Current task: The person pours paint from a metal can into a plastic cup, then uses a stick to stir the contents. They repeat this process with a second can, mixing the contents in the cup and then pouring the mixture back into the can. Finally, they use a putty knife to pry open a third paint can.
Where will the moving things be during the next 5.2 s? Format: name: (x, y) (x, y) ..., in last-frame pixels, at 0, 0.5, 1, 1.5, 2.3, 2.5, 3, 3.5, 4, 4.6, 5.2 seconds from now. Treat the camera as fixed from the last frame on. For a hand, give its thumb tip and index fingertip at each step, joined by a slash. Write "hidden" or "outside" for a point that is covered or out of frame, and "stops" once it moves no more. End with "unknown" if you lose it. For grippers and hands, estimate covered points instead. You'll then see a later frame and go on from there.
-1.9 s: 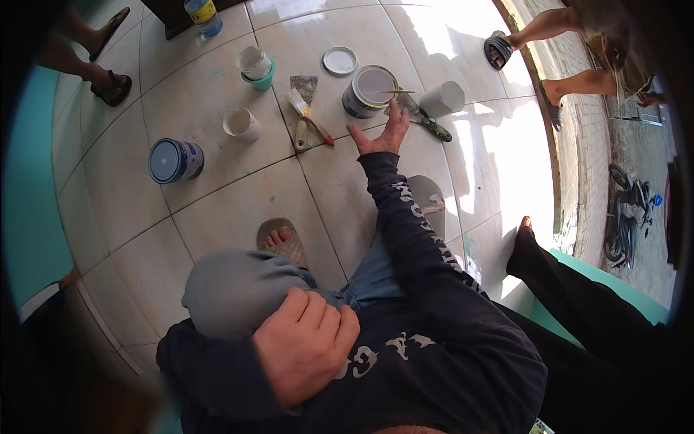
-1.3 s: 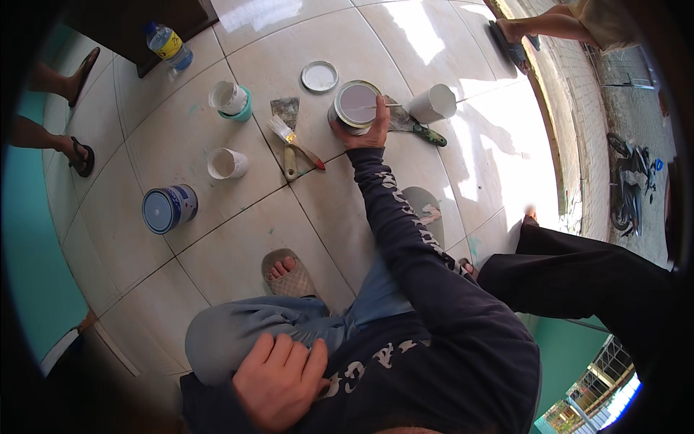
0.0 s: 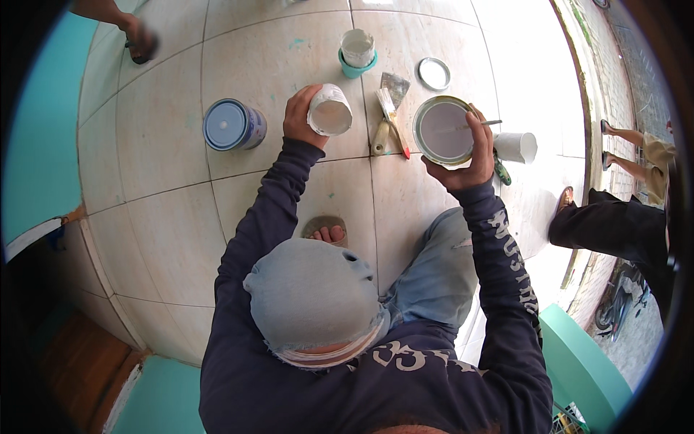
open metal paint can with stir stick: (446, 130) (460, 141) (461, 142) (462, 138) (583, 222) (601, 267) (578, 281) (576, 275) (574, 277) (571, 289) (578, 304)
ribbed paint-stained plastic cup: (330, 112) (337, 119) (305, 150) (301, 139) (397, 137) (424, 187) (458, 211) (466, 217) (467, 217) (464, 216) (457, 208)
left hand: (342, 114)/(318, 86) (344, 126)/(315, 94) (319, 165)/(292, 138) (320, 157)/(293, 132) (383, 153)/(381, 89) (387, 218)/(412, 148) (422, 247)/(445, 188) (430, 251)/(455, 193) (432, 250)/(456, 194) (432, 251)/(457, 193) (423, 236)/(455, 180)
right hand: (432, 154)/(469, 111) (442, 153)/(485, 125) (443, 153)/(490, 130) (442, 151)/(490, 127) (526, 211)/(638, 201) (543, 253)/(651, 250) (545, 260)/(612, 271) (541, 250)/(604, 263) (539, 250)/(598, 269) (539, 259)/(591, 278) (546, 267)/(598, 296)

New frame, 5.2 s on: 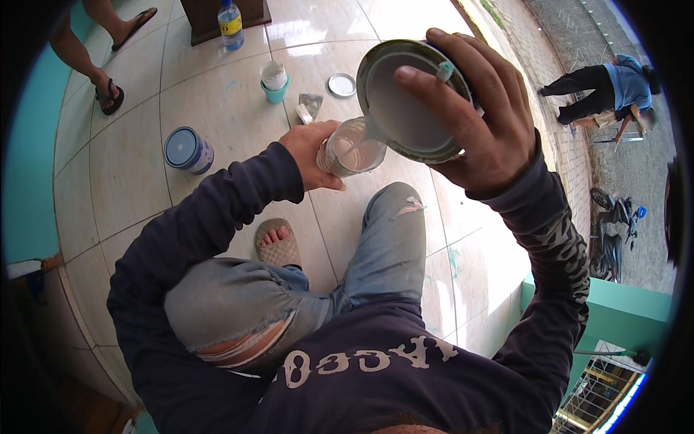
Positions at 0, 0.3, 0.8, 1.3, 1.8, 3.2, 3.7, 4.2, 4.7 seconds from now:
open metal paint can with stir stick: (415, 101) (418, 100) (422, 99) (423, 101) (435, 93) (406, 95) (402, 101) (397, 98) (385, 97)
ribbed paint-stained plastic cup: (352, 149) (351, 153) (355, 154) (354, 155) (370, 148) (353, 157) (347, 159) (345, 157) (340, 156)
left hand: (338, 186)/(349, 134) (340, 185)/(351, 134) (344, 187)/(355, 139) (343, 189)/(353, 140) (346, 185)/(360, 137) (337, 193)/(351, 142) (333, 196)/(345, 148) (333, 195)/(343, 143) (329, 195)/(337, 144)
right hand: (420, 135)/(411, 75) (419, 136)/(405, 69) (424, 114)/(420, 87) (426, 133)/(410, 72) (434, 122)/(424, 42) (407, 130)/(394, 62) (411, 135)/(392, 73) (405, 133)/(384, 69) (393, 136)/(360, 67)

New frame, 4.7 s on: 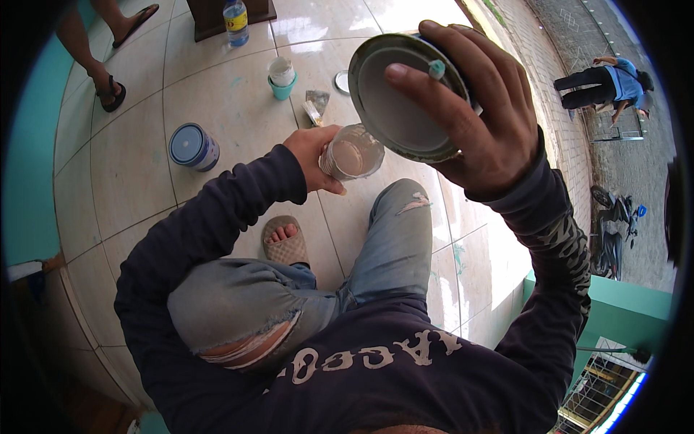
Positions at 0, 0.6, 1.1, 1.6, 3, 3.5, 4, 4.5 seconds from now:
open metal paint can with stir stick: (410, 98) (408, 98) (409, 96) (405, 96) (402, 99) (408, 97) (411, 81) (410, 62)
ribbed paint-stained plastic cup: (352, 153) (350, 152) (347, 152) (346, 152) (346, 142) (348, 124) (355, 113) (362, 117)
right hand: (413, 135)/(392, 68) (412, 133)/(382, 71) (415, 130)/(383, 67) (412, 133)/(380, 71) (420, 131)/(392, 66) (428, 138)/(410, 57) (429, 122)/(413, 42) (425, 109)/(413, 21)

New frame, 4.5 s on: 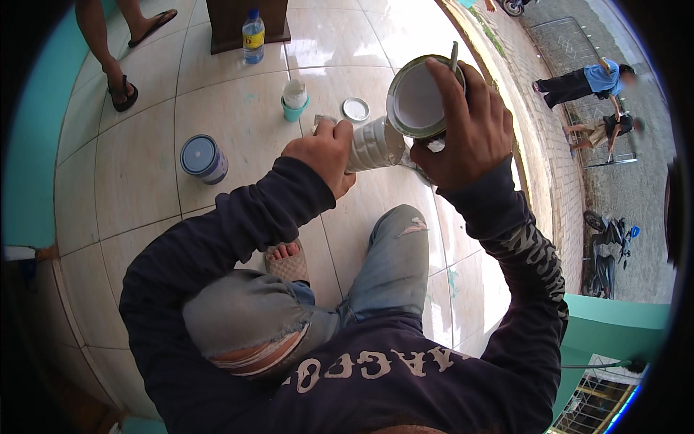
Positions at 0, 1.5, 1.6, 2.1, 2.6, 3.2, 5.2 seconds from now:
open metal paint can with stir stick: (425, 99) (432, 110) (429, 106) (431, 106) (376, 170) (369, 181) (368, 187)
ribbed paint-stained plastic cup: (374, 144) (365, 126) (364, 124) (331, 100) outside (138, 4) hidden
left hand: (348, 172)/(337, 136) (340, 158)/(327, 124) (339, 156)/(326, 122) (331, 140)/(301, 104) outside outside unknown
right hand: (434, 141)/(433, 63) (430, 147)/(455, 75) (429, 143)/(451, 72) (413, 127)/(463, 71) (355, 180)/(390, 153) (352, 196)/(380, 166) (497, 201)/(500, 197)

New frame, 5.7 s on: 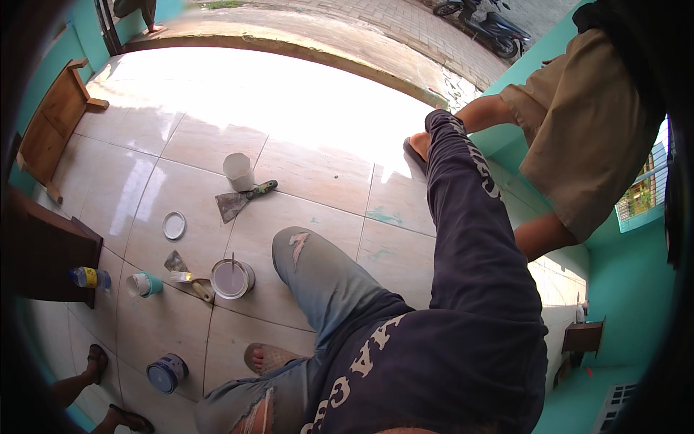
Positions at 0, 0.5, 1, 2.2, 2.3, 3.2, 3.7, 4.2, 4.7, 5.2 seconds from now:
smooth white plastic cup: (239, 171) (239, 171) (239, 171) (234, 180) (235, 184) (228, 195) (222, 205) (206, 223) (200, 237) (192, 248)
right hand: (415, 107)/(419, 119) (447, 116)/(442, 133) (358, 133)/(365, 115) (234, 203)/(233, 167) (234, 205)/(232, 168) (232, 221)/(221, 180) (226, 230)/(211, 191) (216, 246)/(187, 201) (211, 259)/(177, 217) (207, 278)/(178, 236)

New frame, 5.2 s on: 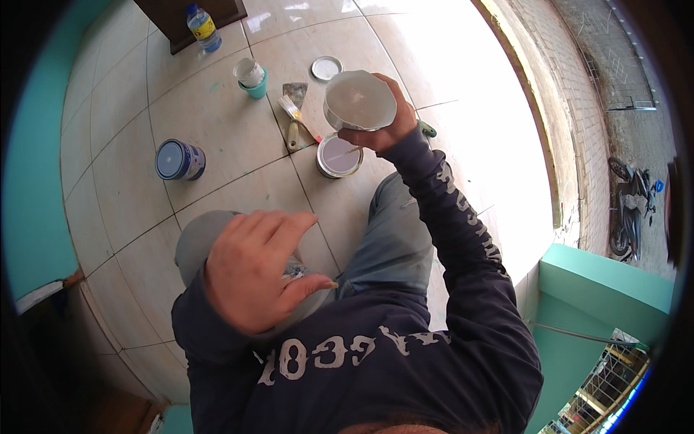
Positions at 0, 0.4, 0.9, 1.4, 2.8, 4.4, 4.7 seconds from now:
smooth white plastic cup: (359, 102) (343, 115) (329, 111) (322, 113) (312, 141) (308, 153) (307, 161)
left hand: (328, 281)/(307, 220) (322, 281)/(305, 221) (258, 161)/(252, 113) (243, 147)/(249, 134) (229, 155)/(229, 130) (216, 174)/(218, 139) (217, 174)/(220, 139)
right hand: (340, 136)/(360, 81) (333, 148)/(347, 91) (320, 152)/(332, 84) (310, 150)/(325, 94) (307, 178)/(310, 114) (307, 190)/(307, 129) (311, 192)/(304, 135)

